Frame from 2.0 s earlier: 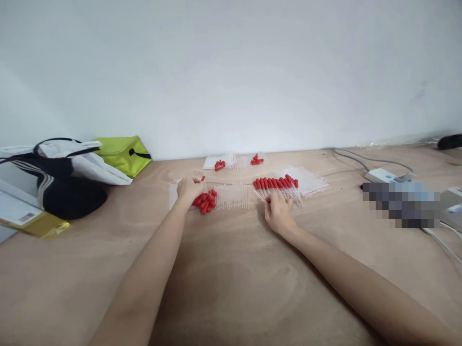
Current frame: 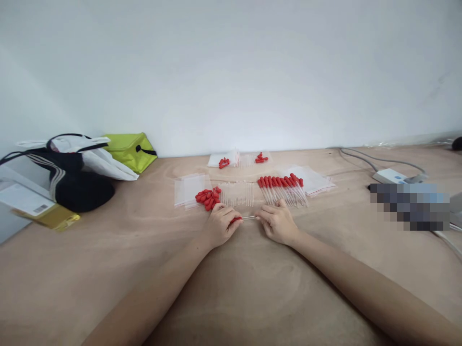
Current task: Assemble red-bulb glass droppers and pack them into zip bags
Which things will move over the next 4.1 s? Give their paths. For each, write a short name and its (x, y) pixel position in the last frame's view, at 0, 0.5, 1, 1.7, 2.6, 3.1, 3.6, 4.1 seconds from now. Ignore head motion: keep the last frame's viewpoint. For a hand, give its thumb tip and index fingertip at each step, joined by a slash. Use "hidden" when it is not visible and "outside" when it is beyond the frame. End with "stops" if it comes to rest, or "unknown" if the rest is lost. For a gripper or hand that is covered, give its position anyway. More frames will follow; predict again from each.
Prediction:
red rubber bulb: (236, 219) (238, 221) (249, 191) (255, 183) stops
glass dropper tube: (250, 218) (249, 220) (258, 200) (259, 191) stops
red rubber bulb: hidden hidden hidden hidden (209, 199) (244, 220) (242, 214) (245, 218)
glass dropper tube: hidden hidden hidden hidden (253, 190) (263, 207) (258, 212) (256, 217)
left hand: (242, 221)/(240, 222) (243, 222)/(242, 223) (236, 212)/(235, 198) (235, 213)/(235, 211) (216, 194)/(211, 196) (239, 223)/(241, 221) (245, 217)/(246, 216) (246, 219)/(249, 221)
right hand: (260, 217)/(256, 220) (254, 218)/(253, 225) (262, 204)/(263, 208) (260, 190)/(264, 192) (259, 192)/(263, 194) (274, 212)/(262, 205) (266, 215)/(261, 216) (264, 217)/(257, 219)

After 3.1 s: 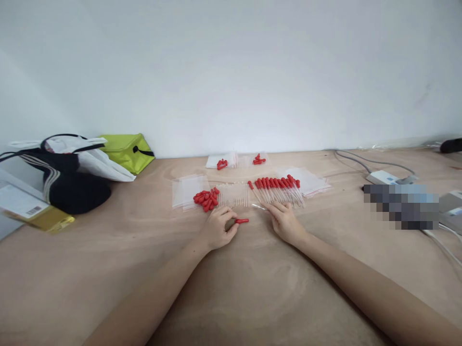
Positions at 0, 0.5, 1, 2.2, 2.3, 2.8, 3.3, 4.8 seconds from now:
red rubber bulb: (242, 221) (240, 215) (243, 219) (241, 224) (241, 223) (257, 184) stops
glass dropper tube: (261, 208) (255, 213) (254, 218) (251, 223) (249, 222) (262, 193) (258, 191) (259, 195)
left hand: (237, 224)/(239, 222) (243, 218)/(244, 217) (244, 220)/(247, 222) (247, 228)/(247, 227) (246, 225)/(247, 224) (237, 219)/(239, 213) (237, 218)/(238, 216) (215, 198)/(212, 201)
right hand: (272, 213)/(260, 207) (263, 216)/(259, 217) (262, 218)/(255, 220) (254, 224)/(251, 227) (254, 224)/(252, 225) (262, 191)/(264, 190) (255, 192)/(261, 192) (262, 198)/(264, 201)

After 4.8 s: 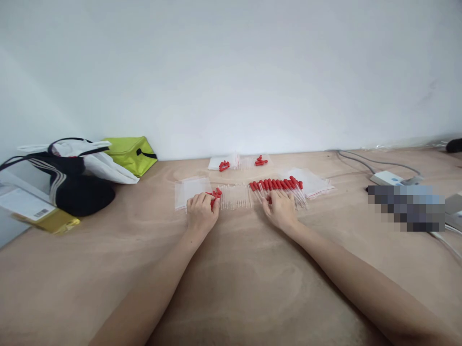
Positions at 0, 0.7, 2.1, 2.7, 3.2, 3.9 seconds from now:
red rubber bulb: (213, 202) (244, 219) (243, 227) (244, 211) (260, 184) hidden
glass dropper tube: (260, 199) (259, 215) (255, 225) (256, 217) (264, 191) hidden
left hand: (218, 199)/(215, 203) (246, 220)/(247, 219) (250, 229)/(250, 228) (242, 217)/(242, 207) (242, 220)/(244, 216) (217, 201)/(214, 203)
right hand: (265, 199)/(267, 202) (270, 219)/(262, 217) (261, 224)/(259, 228) (259, 218)/(260, 221) (262, 191)/(263, 190) (252, 195)/(256, 196)

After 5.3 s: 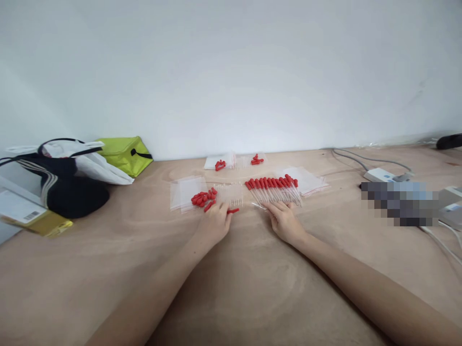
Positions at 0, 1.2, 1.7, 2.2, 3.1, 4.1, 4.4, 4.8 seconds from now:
red rubber bulb: (233, 210) (243, 221) (238, 224) (239, 221) (265, 183) hidden hidden hidden
glass dropper tube: (259, 206) (253, 218) (251, 221) (247, 222) (270, 192) hidden hidden hidden
red rubber bulb: hidden hidden hidden hidden hidden (211, 206) (219, 203) (240, 215)
glass dropper tube: hidden hidden hidden hidden hidden (240, 190) (249, 192) (264, 205)
left hand: (228, 213)/(229, 214) (245, 222)/(249, 224) (246, 225)/(247, 226) (242, 221)/(246, 219) (227, 211)/(224, 211) (216, 208)/(211, 209) (216, 207)/(216, 207) (239, 219)/(245, 215)
right hand: (270, 212)/(260, 207) (260, 216)/(252, 217) (258, 220)/(255, 224) (251, 225)/(252, 227) (267, 192)/(268, 190) (242, 194)/(245, 199) (249, 194)/(251, 197) (274, 213)/(265, 207)

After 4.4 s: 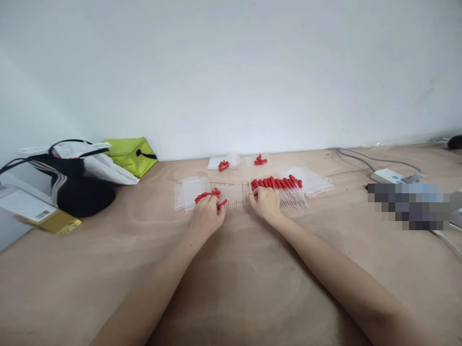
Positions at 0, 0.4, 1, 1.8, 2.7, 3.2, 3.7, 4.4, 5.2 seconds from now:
red rubber bulb: (222, 203) (244, 215) (242, 216) (244, 221) (243, 227) (249, 204) (285, 182) hidden hidden
glass dropper tube: (253, 192) (268, 205) (256, 214) (256, 221) (255, 226) (263, 209) (291, 191) hidden hidden
glass dropper tube: hidden hidden hidden hidden hidden hidden hidden (244, 193) (248, 184)
left hand: (220, 207)/(220, 207) (243, 219)/(248, 216) (247, 218)/(247, 219) (248, 223)/(250, 224) (252, 228)/(251, 228) (248, 223)/(246, 206) (245, 221)/(247, 217) (220, 207)/(217, 206) (222, 207)/(220, 198)
right hand: (253, 194)/(254, 198) (278, 214)/(269, 208) (268, 218)/(260, 218) (266, 219)/(261, 222) (260, 222)/(258, 230) (265, 211)/(264, 212) (286, 189)/(289, 190) (249, 192)/(249, 191) (255, 193)/(253, 186)

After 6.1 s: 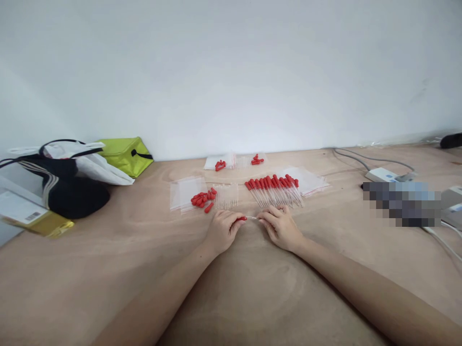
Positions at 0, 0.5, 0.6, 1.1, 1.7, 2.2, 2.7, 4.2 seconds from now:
red rubber bulb: (241, 218) (241, 218) (242, 219) (242, 222) (242, 225) (282, 176) (289, 179) hidden
glass dropper tube: (253, 218) (253, 218) (254, 219) (253, 220) (252, 224) (290, 187) (293, 188) hidden
red rubber bulb: (209, 208) (209, 208) (209, 208) (209, 208) (209, 208) (209, 207) (209, 207) (232, 211)
left hand: (244, 221)/(245, 220) (244, 220)/(246, 220) (245, 221)/(246, 221) (246, 223)/(245, 226) (248, 226)/(247, 228) (223, 208)/(220, 200) (211, 208)/(212, 206) (232, 213)/(236, 208)
right hand: (263, 220)/(257, 221) (264, 220)/(258, 221) (263, 219)/(258, 220) (262, 219)/(260, 223) (255, 222)/(254, 227) (287, 185)/(286, 185) (287, 188)/(288, 188) (264, 209)/(261, 208)

